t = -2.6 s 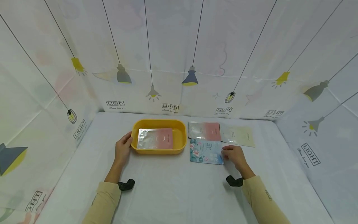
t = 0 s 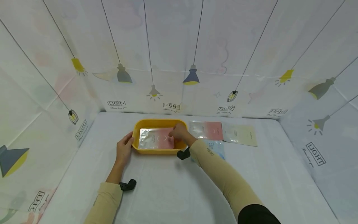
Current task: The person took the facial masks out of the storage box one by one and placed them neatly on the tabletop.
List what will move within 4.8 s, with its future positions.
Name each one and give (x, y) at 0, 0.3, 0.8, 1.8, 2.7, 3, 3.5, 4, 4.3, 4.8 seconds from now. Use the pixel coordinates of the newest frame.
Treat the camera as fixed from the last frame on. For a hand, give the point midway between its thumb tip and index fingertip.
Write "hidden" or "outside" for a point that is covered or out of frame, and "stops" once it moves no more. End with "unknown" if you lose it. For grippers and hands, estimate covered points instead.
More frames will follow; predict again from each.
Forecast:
pink and silver facial mask packet: (157, 139) (155, 139) (155, 138) (156, 136) (164, 131) (169, 129) (183, 128) (202, 133) (212, 134) (228, 138)
right hand: (175, 134) (175, 136) (174, 136) (174, 131) (181, 125) (187, 123) (201, 123) (221, 126) (231, 129) (248, 133)

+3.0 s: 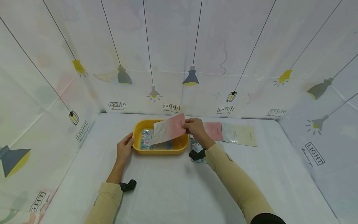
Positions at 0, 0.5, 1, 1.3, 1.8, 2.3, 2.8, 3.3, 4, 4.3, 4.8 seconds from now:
pink and silver facial mask packet: (169, 129) (182, 128) (201, 133) (211, 134) (227, 138) (240, 147) (244, 153) (243, 154) stops
right hand: (186, 124) (201, 123) (220, 126) (230, 129) (247, 133) (258, 143) (261, 150) (263, 155) (261, 154) (260, 149) (242, 133)

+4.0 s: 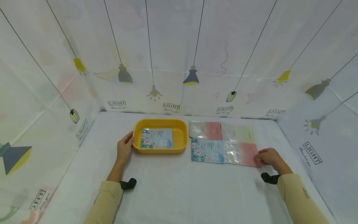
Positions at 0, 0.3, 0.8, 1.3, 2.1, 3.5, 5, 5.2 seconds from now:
right hand: (260, 154) (259, 148) (242, 133) (221, 124) (189, 124) (174, 137) (173, 130) (175, 128)

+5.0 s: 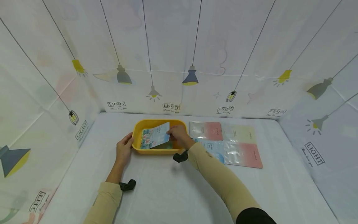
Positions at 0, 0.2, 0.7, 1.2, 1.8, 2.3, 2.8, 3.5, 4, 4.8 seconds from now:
blue floral facial mask packet: (156, 136) (158, 135) (164, 131) (176, 133) (193, 139) (203, 148) (208, 167) (208, 176) (208, 177) (202, 178)
right hand: (172, 131) (174, 128) (181, 123) (195, 125) (211, 133) (221, 141) (226, 158) (227, 172) (231, 172) (229, 140)

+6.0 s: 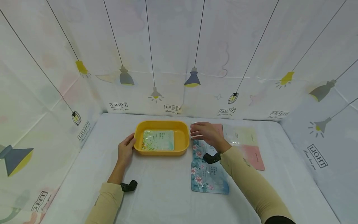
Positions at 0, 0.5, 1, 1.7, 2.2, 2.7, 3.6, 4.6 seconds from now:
green floral facial mask packet: (158, 140) (158, 140) (158, 140) (155, 141) (155, 140) (155, 139) (159, 136) (179, 134)
right hand: (194, 126) (183, 127) (176, 132) (173, 137) (171, 138) (173, 136) (175, 131) (196, 127)

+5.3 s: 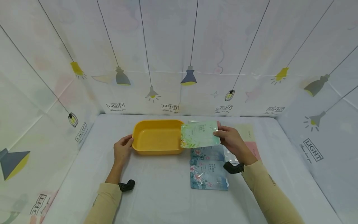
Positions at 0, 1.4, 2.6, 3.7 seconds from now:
green floral facial mask packet: (200, 134) (244, 169) (242, 175) (242, 175)
right hand: (217, 129) (260, 164) (265, 170) (238, 134)

